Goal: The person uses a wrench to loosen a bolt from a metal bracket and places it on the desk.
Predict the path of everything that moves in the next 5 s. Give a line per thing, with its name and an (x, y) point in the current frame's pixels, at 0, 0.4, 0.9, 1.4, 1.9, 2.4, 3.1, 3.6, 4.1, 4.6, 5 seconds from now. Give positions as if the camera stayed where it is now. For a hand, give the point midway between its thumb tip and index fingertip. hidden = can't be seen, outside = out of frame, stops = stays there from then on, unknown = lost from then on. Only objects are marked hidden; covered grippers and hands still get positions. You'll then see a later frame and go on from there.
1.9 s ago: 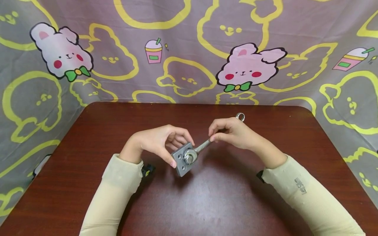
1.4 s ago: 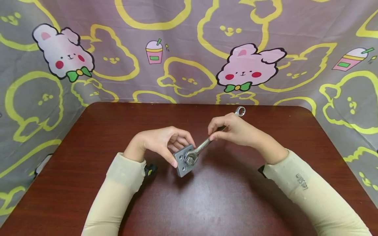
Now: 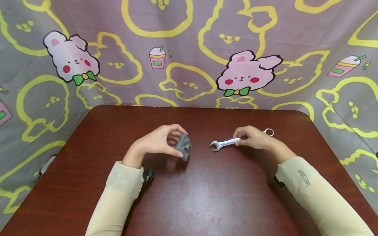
gray square metal bracket: (184, 147) (187, 148) (190, 146) (195, 142) (198, 136) (199, 135) (196, 133) (197, 130) (199, 131) stops
silver hex bolt: (187, 147) (190, 148) (194, 146) (198, 142) (202, 137) (203, 135) (200, 134) (201, 130) (203, 130) (202, 132) (202, 133)
left hand: (184, 145) (187, 146) (191, 145) (197, 142) (201, 138) (203, 137) (199, 134) (199, 130) (201, 131) (200, 133) (201, 134)
right hand: (235, 143) (233, 143) (232, 141) (220, 132) (208, 135) (206, 133) (202, 134) (203, 134) (204, 134) (204, 133) (203, 136)

